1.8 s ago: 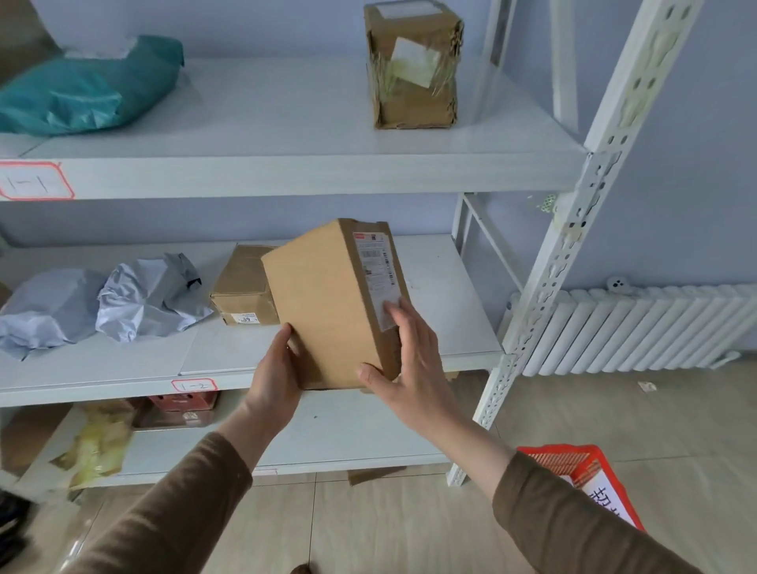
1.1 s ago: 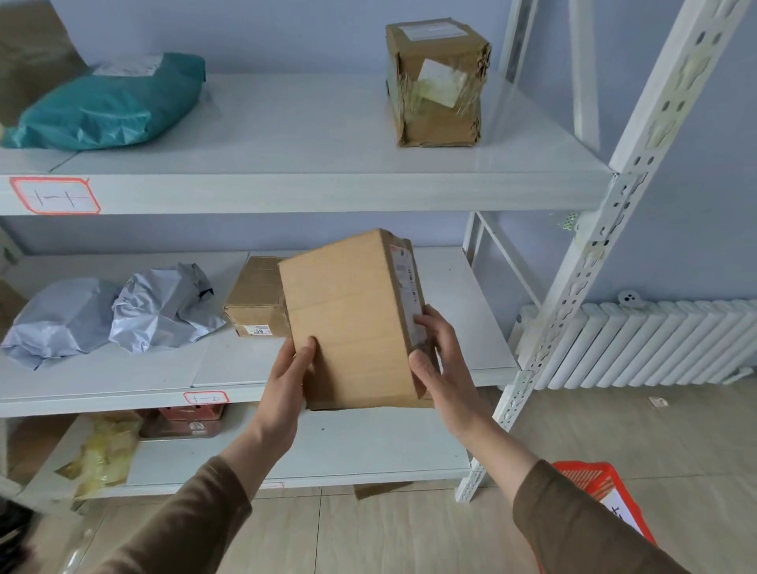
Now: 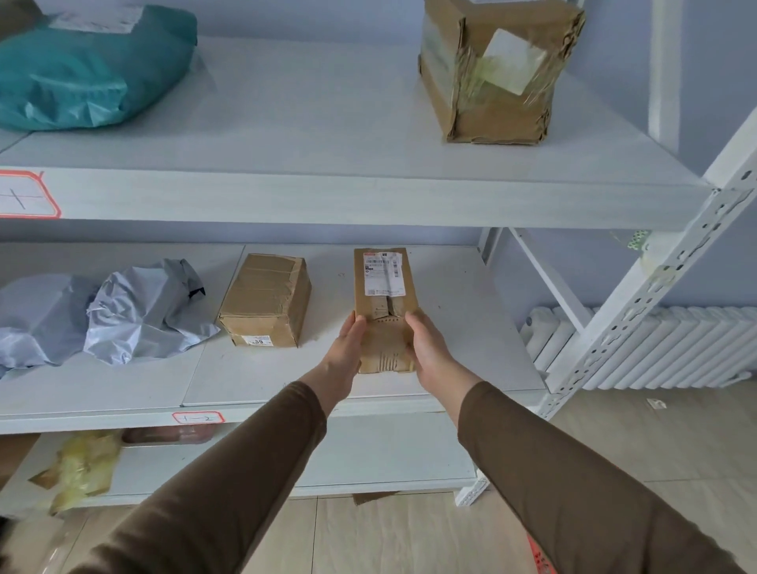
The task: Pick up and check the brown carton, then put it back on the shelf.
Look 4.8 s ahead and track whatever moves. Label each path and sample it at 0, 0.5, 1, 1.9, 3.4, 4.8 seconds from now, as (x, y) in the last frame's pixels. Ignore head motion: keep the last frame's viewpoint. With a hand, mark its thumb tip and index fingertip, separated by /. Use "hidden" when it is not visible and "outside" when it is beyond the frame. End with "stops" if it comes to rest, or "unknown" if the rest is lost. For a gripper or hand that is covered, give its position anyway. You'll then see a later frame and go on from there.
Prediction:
large brown carton with white label: (386, 308) (386, 292) stops
medium brown carton: (265, 301) (265, 301) (265, 301) (254, 295) (274, 332) (269, 321)
left hand: (363, 317)/(373, 310) (364, 296)/(358, 291) (306, 280)/(293, 265) (226, 291)/(225, 298) (228, 390)/(222, 357) (239, 337)/(238, 323)
right hand: (408, 312)/(399, 312) (409, 291)/(408, 297) (329, 278)/(332, 250) (269, 288)/(287, 307) (323, 399)/(320, 349) (297, 323)/(293, 325)

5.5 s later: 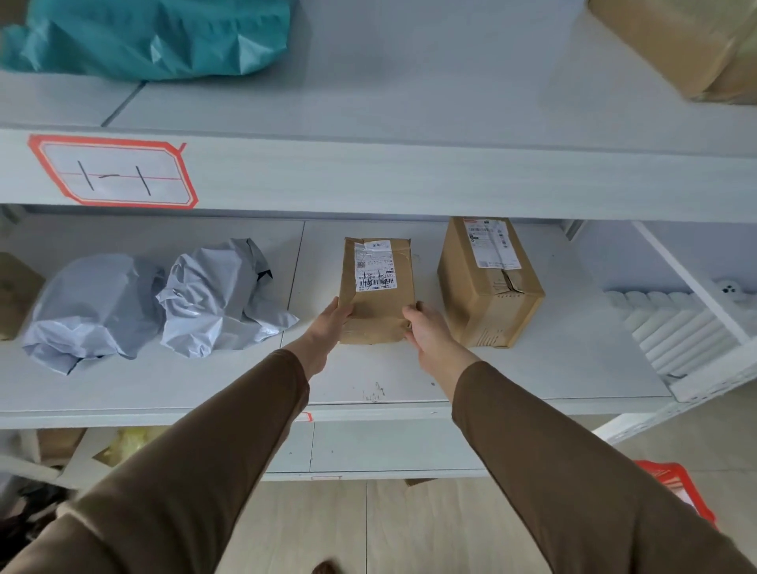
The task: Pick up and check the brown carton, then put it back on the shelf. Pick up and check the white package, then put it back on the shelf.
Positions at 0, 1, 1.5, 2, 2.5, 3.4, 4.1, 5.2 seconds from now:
crumpled white plastic package: (221, 299) (214, 298) (222, 294) (233, 342) (250, 397) (241, 387) (231, 356) (255, 287)
left hand: (352, 299)/(356, 298) (167, 306)/(147, 293) (192, 306)/(187, 287) (97, 351)/(148, 342) (93, 405)/(154, 401) (128, 476)/(102, 433) (136, 390)/(175, 395) (179, 289)/(166, 271)
right hand: (402, 311)/(399, 311) (220, 301)/(235, 293) (215, 301)/(221, 296) (251, 361)/(259, 363) (277, 396)/(272, 407) (294, 401)/(232, 395) (202, 383)/(232, 368) (219, 271)/(237, 236)

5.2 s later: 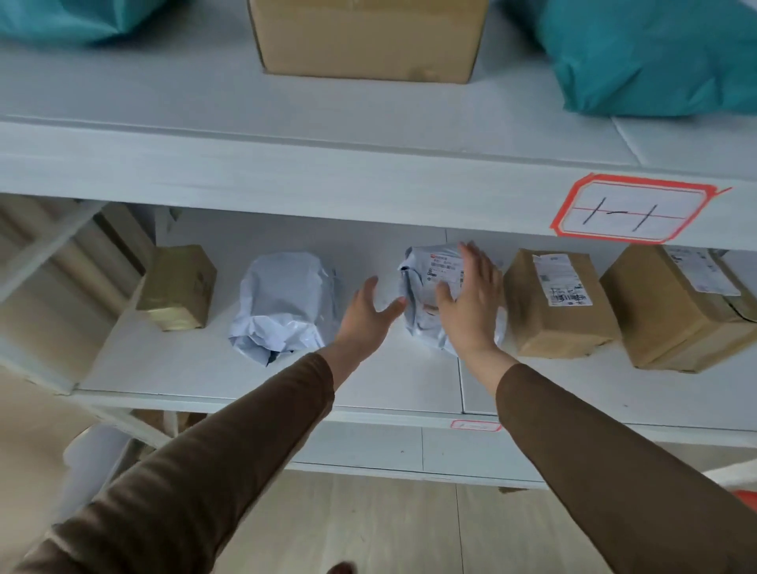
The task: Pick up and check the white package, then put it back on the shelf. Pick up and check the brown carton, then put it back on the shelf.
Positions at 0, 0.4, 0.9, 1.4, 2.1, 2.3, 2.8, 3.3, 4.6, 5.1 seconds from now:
white plastic package: (285, 305) (287, 304) (290, 316) (313, 407) (319, 375) (329, 379) (305, 421) (299, 379) (300, 290) (300, 290)
left hand: (403, 297)/(374, 276) (261, 293)/(227, 284) (263, 316)/(269, 314) (262, 412)/(290, 406) (267, 446)/(262, 404) (259, 454)/(258, 416) (241, 451)/(248, 411) (278, 410)/(277, 385) (186, 276)/(168, 248) (158, 302)/(165, 293)
right hand: (443, 282)/(463, 248) (303, 305)/(321, 290) (321, 315)/(320, 317) (296, 395)/(320, 373) (396, 441)/(379, 423) (440, 388)/(377, 387) (375, 400)/(344, 397) (340, 399)/(350, 364) (219, 280)/(232, 253) (173, 297)/(183, 291)

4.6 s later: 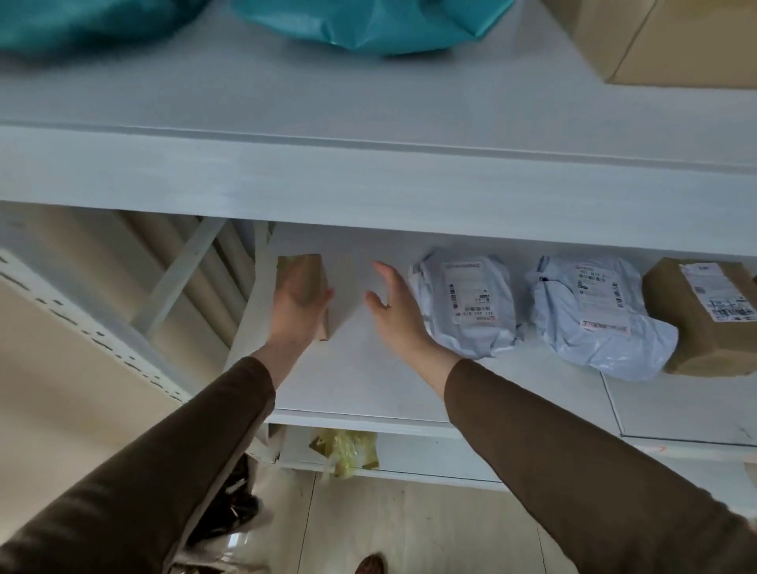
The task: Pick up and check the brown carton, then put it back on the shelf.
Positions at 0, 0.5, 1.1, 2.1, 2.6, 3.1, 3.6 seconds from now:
small taped brown carton: (303, 290) (311, 297) (478, 363) (582, 412) (561, 444) (373, 360) (358, 305)
left hand: (334, 290)/(312, 260) (300, 316)/(299, 305) (480, 344)/(456, 342) (561, 558)/(586, 520) outside/(564, 488) (380, 392)/(347, 383) (350, 329)/(353, 315)
right hand: (371, 295)/(377, 265) (322, 312)/(323, 304) (541, 358)/(514, 359) (609, 554)/(644, 456) (657, 451)/(565, 432) (411, 397)/(401, 385) (379, 333)/(374, 315)

